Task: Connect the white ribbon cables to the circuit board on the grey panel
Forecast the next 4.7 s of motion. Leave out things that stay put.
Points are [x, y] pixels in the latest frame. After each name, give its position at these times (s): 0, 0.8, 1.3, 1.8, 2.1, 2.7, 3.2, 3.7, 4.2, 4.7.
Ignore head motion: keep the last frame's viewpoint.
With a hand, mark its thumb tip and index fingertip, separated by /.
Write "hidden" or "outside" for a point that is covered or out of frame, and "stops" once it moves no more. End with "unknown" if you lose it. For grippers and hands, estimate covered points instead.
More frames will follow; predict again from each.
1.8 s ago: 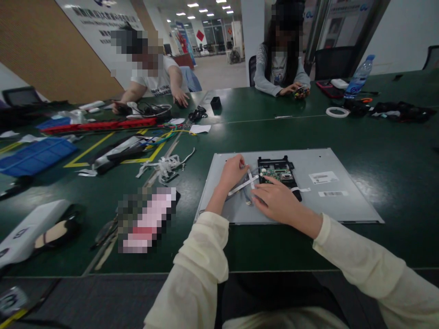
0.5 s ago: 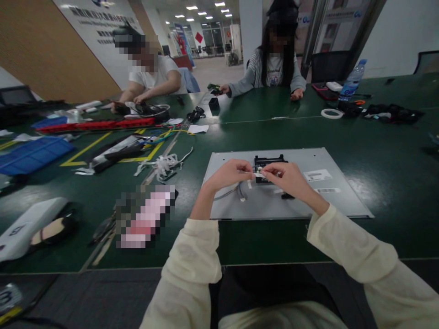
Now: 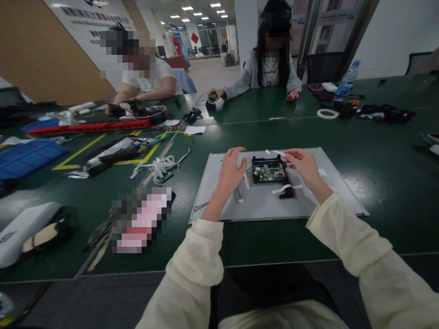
white ribbon cable: [276, 153] [279, 160] [280, 161] [280, 160] [280, 161] [280, 161] [281, 161] [280, 161] [277, 159] [277, 161]
left hand: [245, 159]/[247, 151] [274, 158]/[274, 159] [273, 159]/[272, 155] [272, 160]/[273, 156] [271, 161]/[275, 157] [268, 160]/[271, 155] [266, 155]/[272, 155] [267, 156]/[272, 155] [241, 158]/[248, 154] [241, 161]/[248, 157]
right hand: [285, 154]/[285, 153] [287, 163]/[284, 162] [290, 166]/[289, 162] [290, 168]/[291, 165] [293, 168]/[290, 165] [293, 169]/[288, 171] [294, 169]/[289, 171] [293, 169]/[290, 171] [288, 165]/[283, 166] [289, 163]/[284, 166]

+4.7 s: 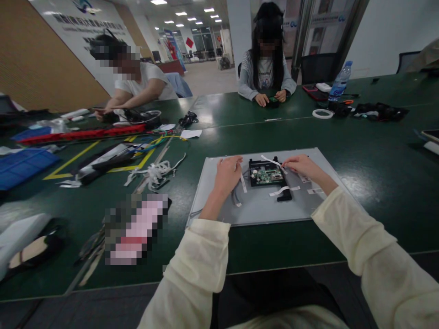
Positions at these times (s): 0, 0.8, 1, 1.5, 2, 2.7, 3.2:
grey metal panel: [270, 187] [270, 187] [270, 187] [277, 184] [299, 173] [355, 167] [364, 165]
left hand: [238, 165]/[244, 160] [230, 162]/[237, 157] [225, 161]/[230, 155] [222, 161]/[226, 157] [223, 162]/[226, 158] [230, 166]/[235, 163] [232, 168]/[237, 167]
right hand: [286, 165]/[282, 168] [289, 157]/[284, 156] [264, 187]/[255, 171] [250, 225]/[234, 206] [260, 183]/[255, 168] [306, 153]/[311, 146] [318, 153]/[329, 147]

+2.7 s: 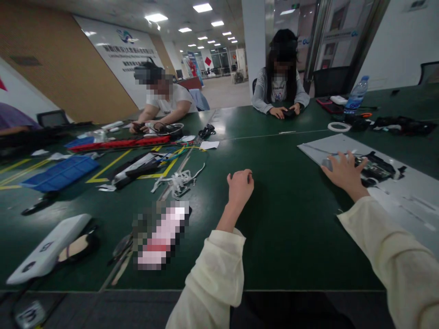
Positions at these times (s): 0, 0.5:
grey metal panel: [381, 183] [391, 181]
right hand: [325, 165]/[329, 158] [338, 167]/[349, 160]

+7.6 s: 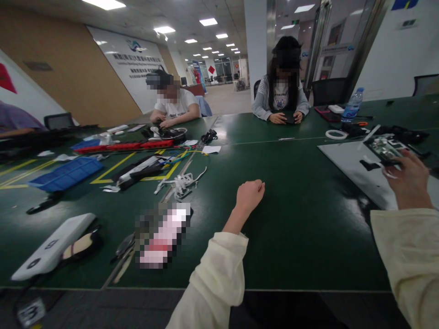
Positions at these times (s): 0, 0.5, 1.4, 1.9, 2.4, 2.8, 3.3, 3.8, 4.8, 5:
grey metal panel: [393, 181] [393, 181] [393, 181] [393, 181] [393, 181] [393, 181] [393, 181] [398, 185] [383, 182] [358, 182]
circuit board in black bracket: [387, 149] [300, 168] [284, 185] [284, 185] [284, 185] [284, 185] [284, 185] [286, 187] [282, 184] [279, 180]
white ribbon cable: hidden [412, 174] [412, 174] [346, 181] [290, 187] [250, 191] [251, 196] [263, 202] [258, 197] [254, 193]
left hand: [263, 184]/[260, 194] [258, 176]/[257, 180] [254, 184]/[256, 178] [252, 183]/[255, 180] [255, 182]/[258, 179] [267, 188]/[269, 180] [267, 187]/[271, 183] [283, 198]/[283, 185] [282, 197]/[277, 181] [279, 192]/[274, 177]
right hand: [393, 163]/[401, 150] [308, 174]/[305, 166] unknown

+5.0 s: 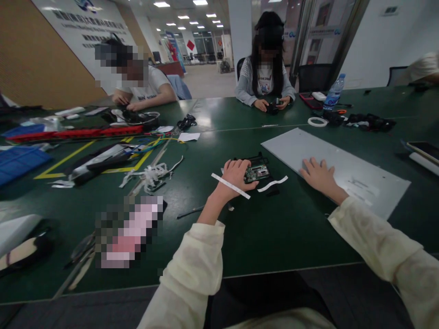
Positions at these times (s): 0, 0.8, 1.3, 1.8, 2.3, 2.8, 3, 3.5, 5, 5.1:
grey metal panel: [331, 171] [295, 179] [269, 191] [268, 192] [268, 192] [265, 191] stops
circuit board in black bracket: [254, 171] [246, 160] [257, 166] [266, 179] [263, 179] [263, 179] [263, 179] [261, 180] [268, 180] [267, 180]
white ribbon cable: [230, 186] [217, 181] [228, 184] [245, 191] [183, 215] [179, 252] [175, 262] [177, 262] [245, 185] [244, 189]
left hand: [256, 183]/[251, 168] [246, 172]/[238, 162] [256, 178]/[249, 167] [266, 190]/[264, 178] [216, 195]/[212, 179] [205, 220]/[199, 205] [203, 225]/[195, 210] [203, 226]/[197, 210] [263, 175]/[263, 164] [265, 181]/[265, 170]
right hand: [302, 170]/[304, 162] [270, 197]/[266, 180] [268, 227]/[254, 211] [319, 180]/[310, 176] [297, 183]/[295, 171] [296, 185]/[294, 172] [295, 184]/[292, 171] [268, 193]/[261, 166] [269, 192]/[266, 171] [269, 192]/[266, 170]

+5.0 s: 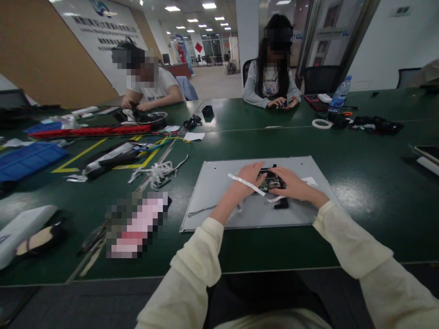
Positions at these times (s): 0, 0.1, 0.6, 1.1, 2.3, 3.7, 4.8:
white ribbon cable: [247, 184] [246, 188] [246, 189] [239, 189] [269, 169] [273, 173] [274, 173]
left hand: [265, 174]/[265, 163] [267, 180]/[267, 169] [263, 178]/[266, 171] [253, 170]/[255, 163] [258, 169]/[261, 159] [263, 174]/[268, 171] [264, 174]/[270, 171]
right hand: [271, 192]/[268, 170] [271, 192]/[268, 170] [272, 182]/[267, 167] [257, 193]/[258, 200] [279, 174]/[278, 178] [282, 179]/[286, 183] [283, 180]/[289, 188]

